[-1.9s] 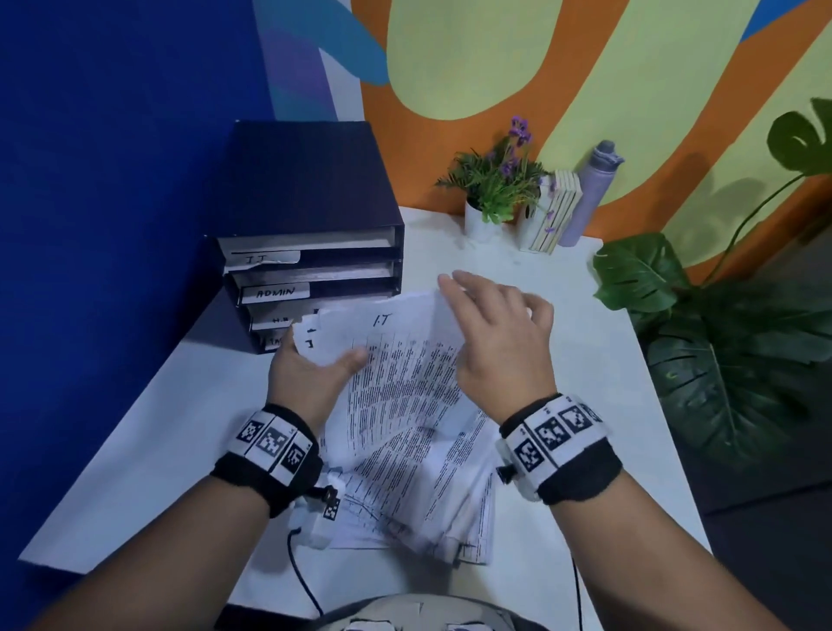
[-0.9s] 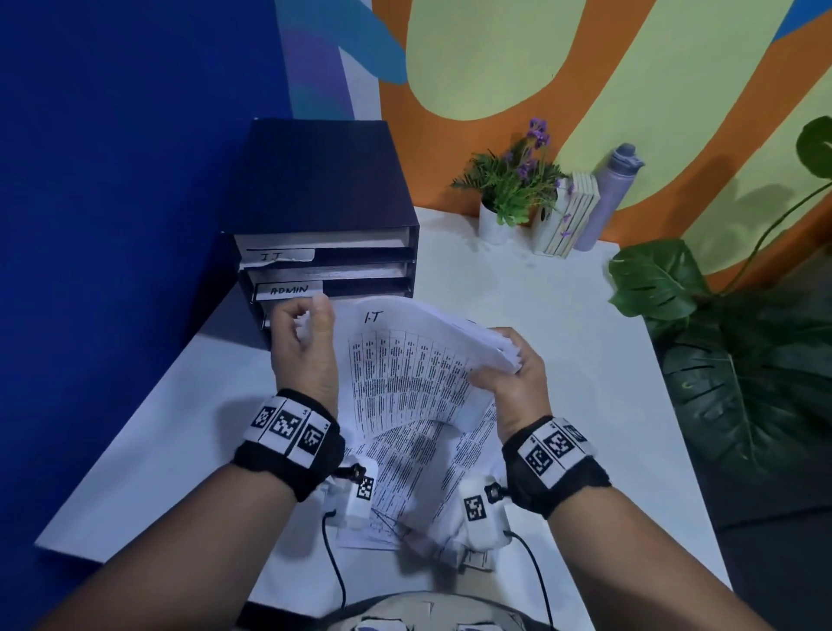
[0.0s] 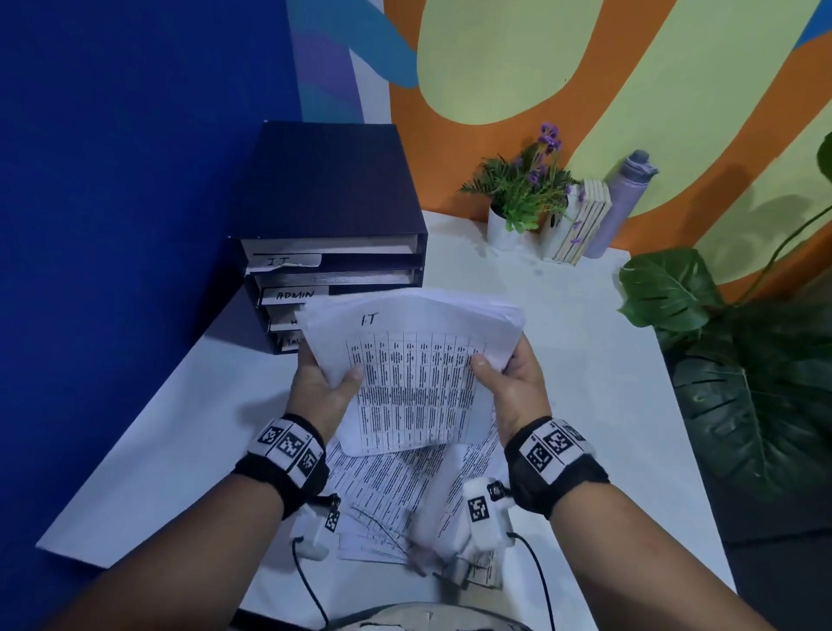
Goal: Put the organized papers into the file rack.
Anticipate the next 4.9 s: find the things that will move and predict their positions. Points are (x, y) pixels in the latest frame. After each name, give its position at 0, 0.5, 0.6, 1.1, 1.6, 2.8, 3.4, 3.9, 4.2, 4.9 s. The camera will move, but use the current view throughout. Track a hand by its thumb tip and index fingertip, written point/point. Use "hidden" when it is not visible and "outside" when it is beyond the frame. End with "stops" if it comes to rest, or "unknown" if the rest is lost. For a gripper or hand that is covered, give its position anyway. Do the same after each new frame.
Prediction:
stack of printed papers marked IT: (412, 375) (347, 372) (341, 360) (327, 279) (339, 252) (335, 246) stops
stack of printed papers marked HR: (416, 492) (416, 492) (416, 492) (416, 492) (416, 492) (426, 442) (444, 457) (456, 386) (431, 398) (414, 376)
left hand: (355, 369)/(340, 335) (292, 374)/(284, 356) (288, 392)/(281, 371) (267, 334)/(275, 316) (284, 264)/(275, 259) (352, 433)/(354, 422) (382, 443)/(344, 425) (384, 382)/(351, 352) (375, 369)/(357, 347) (358, 344)/(341, 335)
right hand: (474, 362)/(482, 324) (408, 313)/(400, 305) (403, 305)/(396, 301) (383, 290)/(388, 288) (383, 259)/(389, 255) (504, 441)/(520, 410) (493, 459)/(489, 426) (503, 359)/(545, 311) (499, 352)/(481, 267) (489, 387)/(492, 328)

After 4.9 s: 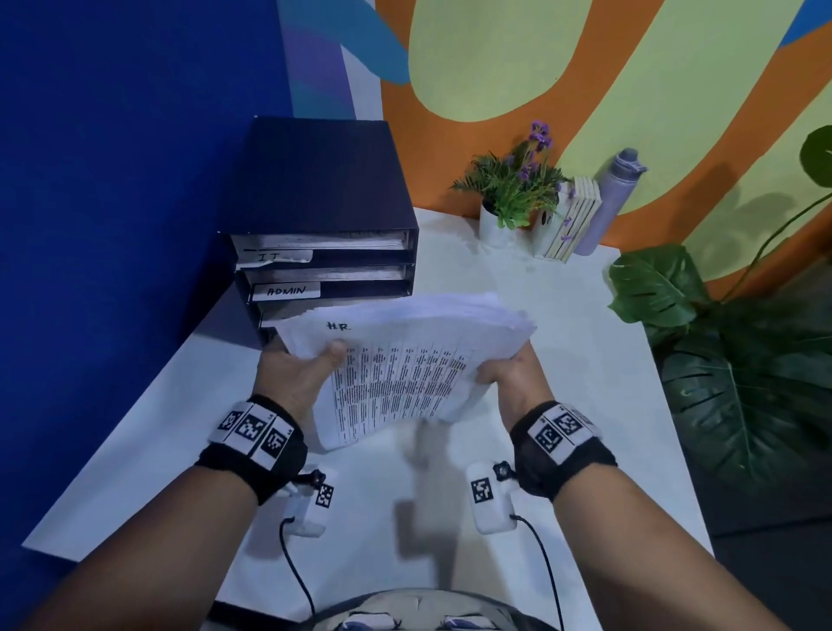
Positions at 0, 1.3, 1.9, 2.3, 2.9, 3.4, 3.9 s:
stack of printed papers marked HR: (403, 367) (397, 363) (394, 352) (398, 358) (398, 363) (387, 366) (325, 403)
left hand: (349, 338)/(332, 330) (346, 335)/(327, 318) (322, 312)/(305, 305) (315, 289)/(314, 281) (352, 337)/(335, 331) (343, 348)/(335, 341) (283, 418)/(278, 404)
right hand: (480, 381)/(483, 323) (453, 377)/(465, 330) (466, 357)/(501, 284) (467, 347)/(468, 297) (464, 354)/(496, 301) (447, 349)/(459, 313) (387, 354)/(386, 349)

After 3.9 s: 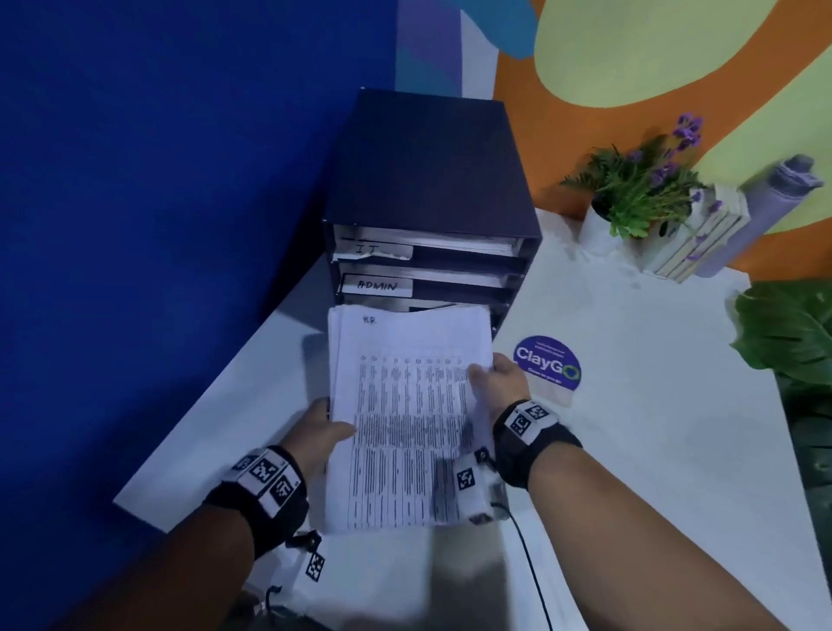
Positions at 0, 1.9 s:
stack of printed papers marked HR: (407, 416) (432, 306)
right hand: (474, 369)/(472, 362) (495, 369)/(487, 356)

